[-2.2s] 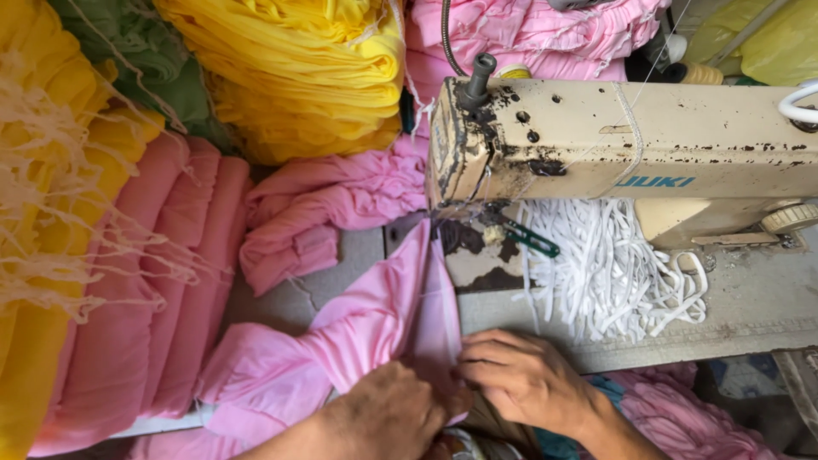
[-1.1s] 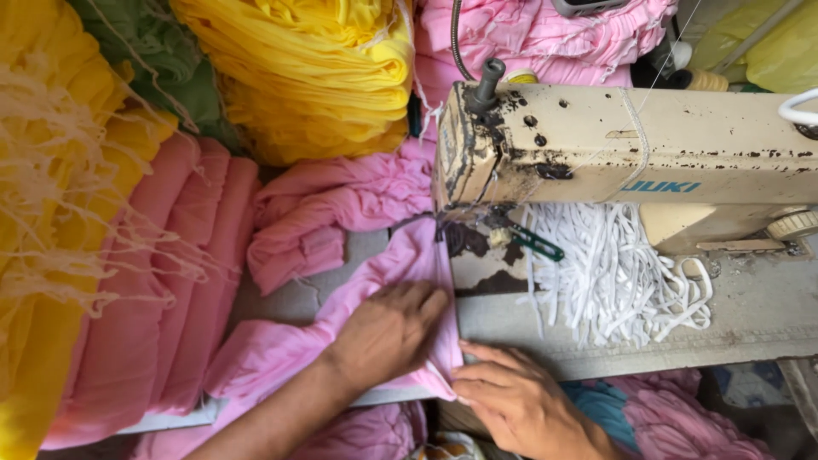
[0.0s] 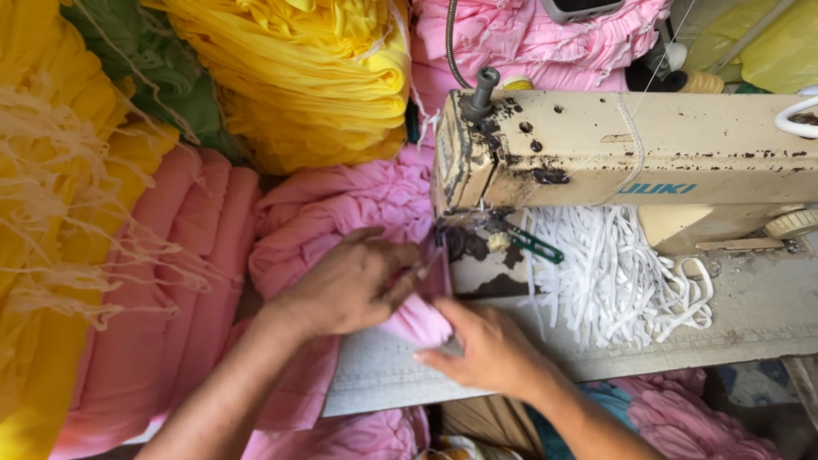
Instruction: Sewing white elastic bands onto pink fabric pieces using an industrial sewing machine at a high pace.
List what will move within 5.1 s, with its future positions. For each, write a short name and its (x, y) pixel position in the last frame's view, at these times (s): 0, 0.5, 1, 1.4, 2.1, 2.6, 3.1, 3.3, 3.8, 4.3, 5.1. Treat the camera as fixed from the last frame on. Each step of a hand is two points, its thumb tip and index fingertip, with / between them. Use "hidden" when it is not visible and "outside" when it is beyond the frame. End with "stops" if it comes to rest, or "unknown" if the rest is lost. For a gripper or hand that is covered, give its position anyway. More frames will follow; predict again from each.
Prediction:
pink fabric piece: (383, 307) (363, 332) (345, 314) (341, 298) (356, 315) (346, 320) (343, 302) (350, 298) (345, 265) (352, 237) (335, 255)
left hand: (420, 284)/(413, 291) (449, 418)/(468, 403) (440, 341)/(450, 317) (429, 313)/(452, 282) (467, 381)/(420, 391) (434, 324)/(452, 295) (454, 283)/(454, 272) (449, 327)/(473, 289) (434, 286)/(448, 269) (393, 296)/(409, 285) (384, 449)/(374, 433)
right hand: (423, 354)/(431, 324) (471, 390)/(466, 341) (456, 397)/(449, 390) (459, 338)/(453, 339) (449, 402)/(447, 393) (478, 414)/(472, 415) (465, 360)/(463, 359) (465, 358)/(460, 360) (452, 323)/(445, 316) (427, 423)/(409, 384) outside/(388, 413)

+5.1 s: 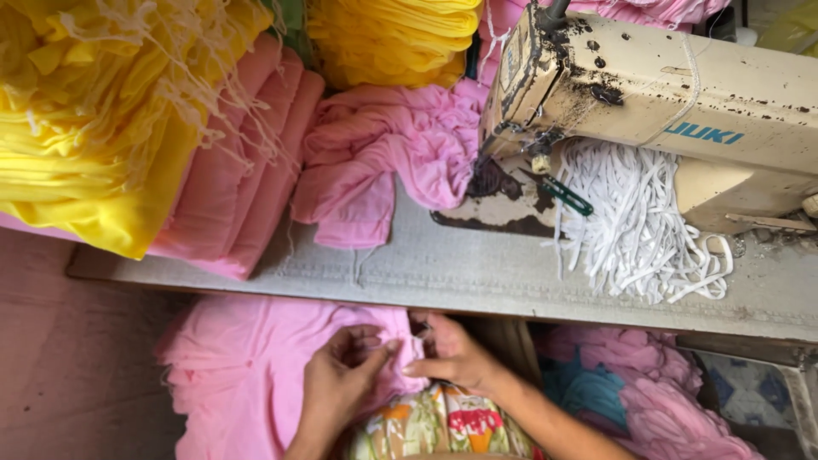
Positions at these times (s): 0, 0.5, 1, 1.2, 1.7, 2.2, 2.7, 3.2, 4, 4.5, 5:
pink fabric piece: (377, 351) (380, 350) (285, 359) (451, 409) (464, 274) (463, 264) (473, 260) stops
white elastic band: hidden hidden hidden hidden hidden hidden (525, 235) (450, 277) (466, 308) (469, 281) (478, 234)
left hand: (393, 348)/(385, 335) (358, 345)/(364, 345) (386, 413)/(375, 437) (437, 425)/(395, 431) (458, 194)/(464, 182) (453, 151)/(456, 144) (497, 220)/(513, 192) (339, 284)/(350, 276) (411, 273)/(426, 247) (459, 271)/(466, 240) (477, 195)/(479, 189)
right hand: (405, 374)/(399, 324) (423, 355)/(425, 322) outside/(383, 388) (622, 439)/(599, 446) (499, 192)/(507, 191) (588, 202)/(596, 194) (532, 245)/(522, 238) (556, 284)/(553, 278) (520, 273)/(517, 265) (458, 277)/(468, 263) (488, 199)/(485, 192)

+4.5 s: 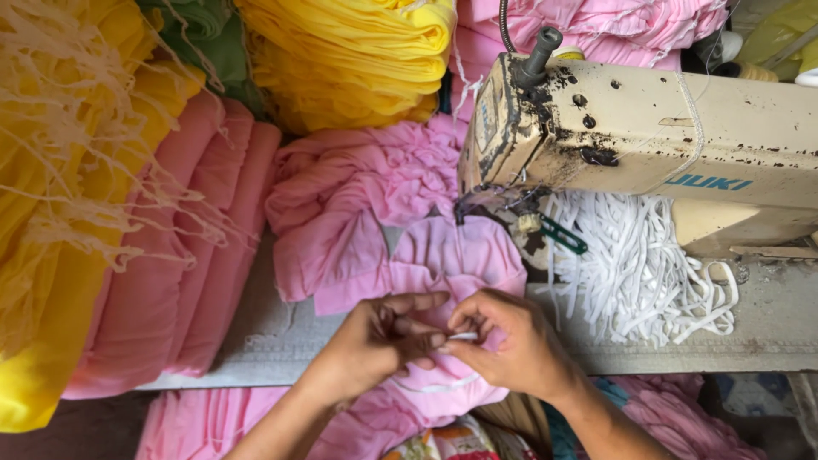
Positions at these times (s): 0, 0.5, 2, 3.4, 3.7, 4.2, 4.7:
pink fabric piece: (456, 287) (456, 287) (458, 322) (429, 316) (409, 307) (411, 309) (388, 285)
white elastic band: (456, 351) (462, 285) (459, 279) (469, 245) (468, 243) (466, 241) (454, 254)
left hand: (445, 343)/(450, 299) (457, 246)/(459, 236) (440, 241)/(455, 236) (460, 251)/(467, 236) (444, 246)/(460, 243) (449, 250)/(478, 237) (305, 329)/(335, 298)
right hand: (444, 346)/(454, 332) (471, 244)/(467, 237) (490, 246)/(468, 246) (535, 234)/(531, 218) (538, 234)/(541, 227) (499, 232)/(517, 229) (461, 320)/(464, 310)

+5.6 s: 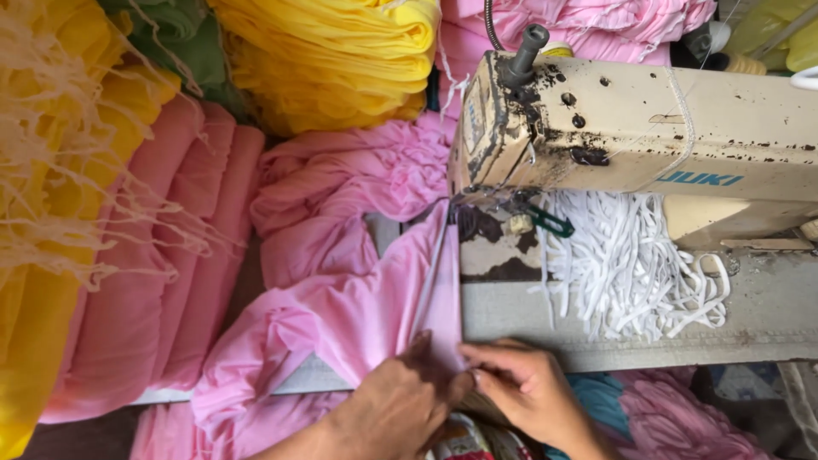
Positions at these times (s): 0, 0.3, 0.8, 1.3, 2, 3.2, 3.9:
pink fabric piece: (358, 319) (332, 308) (339, 300) (366, 287) (365, 313) (349, 288) (381, 308)
white elastic band: (431, 275) hidden hidden hidden (463, 305) hidden hidden
left hand: (446, 420)/(467, 375) (442, 314)/(439, 306) (437, 270)/(457, 251) (399, 272)/(409, 240) (462, 417)/(448, 398) (437, 260)/(452, 246) (472, 273)/(459, 266)
right hand: (475, 374)/(458, 346) (459, 377)/(444, 372) (469, 328)/(456, 324) (451, 275)/(439, 253) (481, 367)/(479, 355) (462, 282)/(453, 278) (433, 393)/(441, 384)

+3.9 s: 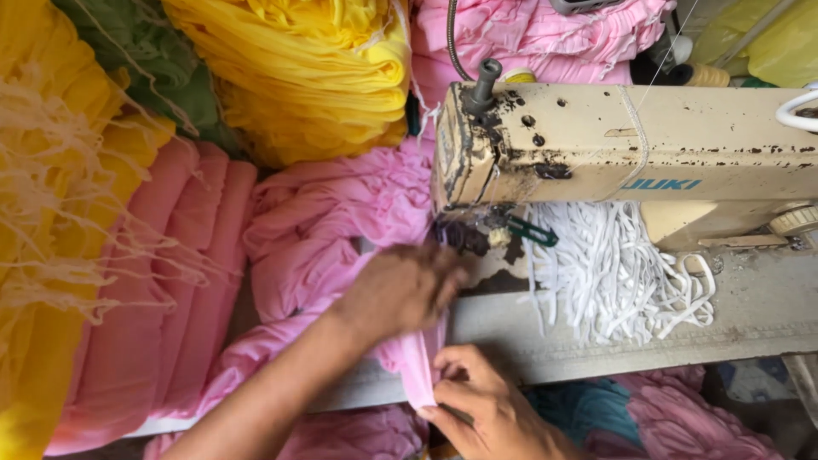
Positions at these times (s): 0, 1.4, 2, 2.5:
pink fabric piece: (371, 326) (358, 339) (337, 325) (352, 297)
left hand: (456, 286)/(445, 281) (454, 457)/(477, 400) (418, 329)/(454, 308) (417, 277)/(442, 250)
right hand: (425, 407)/(433, 398) (474, 385)/(458, 370) (456, 401)/(447, 397) (449, 317)/(438, 312)

